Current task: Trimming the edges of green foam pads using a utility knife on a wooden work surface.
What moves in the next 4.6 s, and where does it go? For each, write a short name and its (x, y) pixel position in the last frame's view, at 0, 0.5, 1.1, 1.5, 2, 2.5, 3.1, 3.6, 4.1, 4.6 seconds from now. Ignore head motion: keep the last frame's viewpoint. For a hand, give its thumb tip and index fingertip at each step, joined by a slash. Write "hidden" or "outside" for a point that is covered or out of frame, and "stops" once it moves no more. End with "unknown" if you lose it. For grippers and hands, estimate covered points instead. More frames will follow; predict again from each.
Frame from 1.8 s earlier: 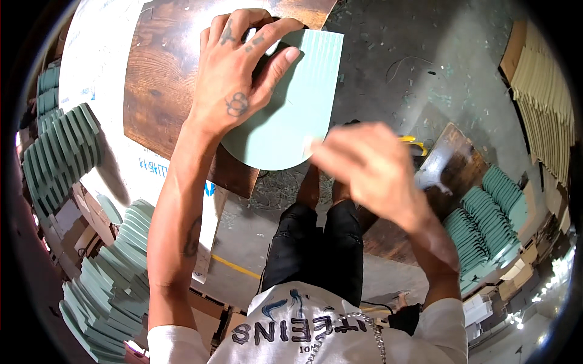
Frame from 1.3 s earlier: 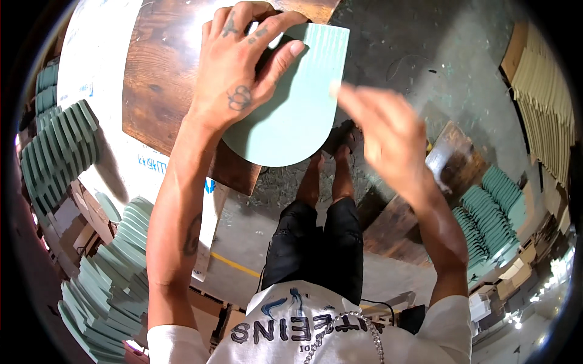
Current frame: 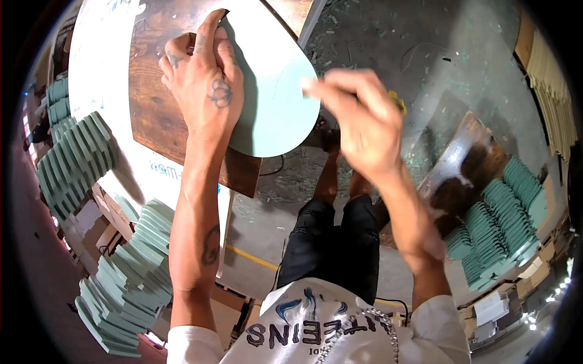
green arch-shaped foam pad: (266, 84) (275, 84) (291, 92) (299, 85) (311, 75) (279, 248) hidden hidden hidden hidden
yellow and black utility knife: (397, 102) (407, 114) outside (402, 160) (331, 186) hidden hidden hidden hidden hidden
left hand: (214, 45)/(220, 12) (216, 41)/(207, 23) (247, 35)/(240, 13) (253, 37)/(257, 5) (253, 59)/(225, 45) (197, 214)/(225, 179) unknown
right hand: (331, 95)/(300, 84) (338, 102)/(317, 84) (316, 12)/outside (360, 174)/(329, 170) (351, 110)/(361, 129) (336, 267)/(340, 233) unknown

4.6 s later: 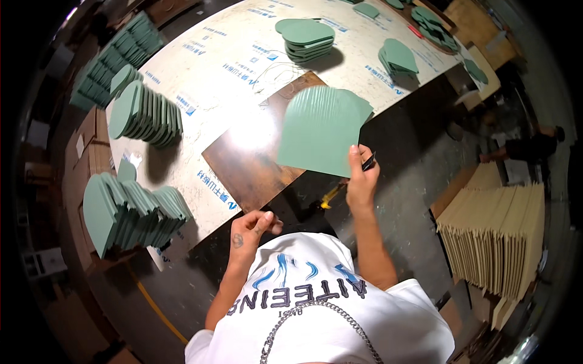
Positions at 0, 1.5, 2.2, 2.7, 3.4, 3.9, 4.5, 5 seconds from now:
green arch-shaped foam pad: (322, 131) (402, 50) (402, 50) (402, 50) hidden hidden hidden hidden
yellow and black utility knife: (344, 185) (411, 125) (367, 176) (311, 230) (298, 192) (306, 193) (325, 166) (303, 194)
green arch-shaped foam pad: (350, 108) (350, 108) (319, 123) (271, 151) (281, 149) (280, 152) stops
left hand: (266, 211)/(274, 218) (335, 133)/(336, 141) (307, 148)/(307, 148) (261, 161)/(248, 154) (281, 146)/(278, 129) (276, 145)/(271, 131) (278, 150)/(279, 138) (270, 147)/(271, 135)
right hand: (353, 147)/(345, 151) (414, 89)/(409, 98) (360, 169)/(354, 168) (310, 227)/(305, 235) (296, 204)/(303, 191) (304, 205)/(310, 190) (325, 177)/(329, 164) (302, 206)/(306, 188)

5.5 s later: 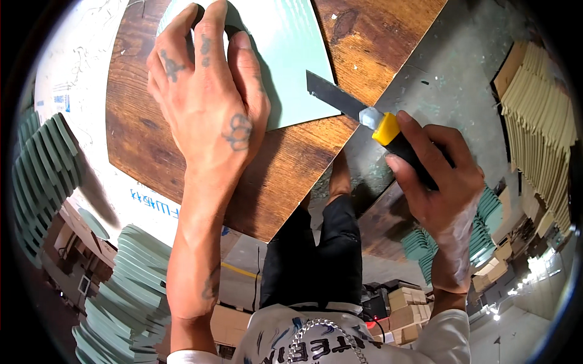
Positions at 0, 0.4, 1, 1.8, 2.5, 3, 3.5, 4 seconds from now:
yellow and black utility knife: (386, 129) (383, 114) (367, 42) (419, 111) (435, 163) (422, 132) (427, 82) (428, 71)
green arch-shaped foam pad: (264, 56) (268, 53) (262, 45) (286, 65) (279, 65) (279, 58) (274, 63) (278, 59)
left hand: (227, 42)/(210, 10) (248, 46)/(233, 8) (249, 50)/(239, 9) (316, 182)/(344, 81) (335, 170)/(345, 110) (343, 136)/(309, 62) (290, 58)/(223, 26) (290, 65)/(226, 24)
right hand: (391, 162)/(400, 118) (388, 149)/(395, 105) (382, 78)/(380, 29) (416, 141)/(427, 105) (444, 183)/(423, 155) (415, 157)/(436, 124) (431, 112)/(440, 74) (434, 99)/(434, 59)

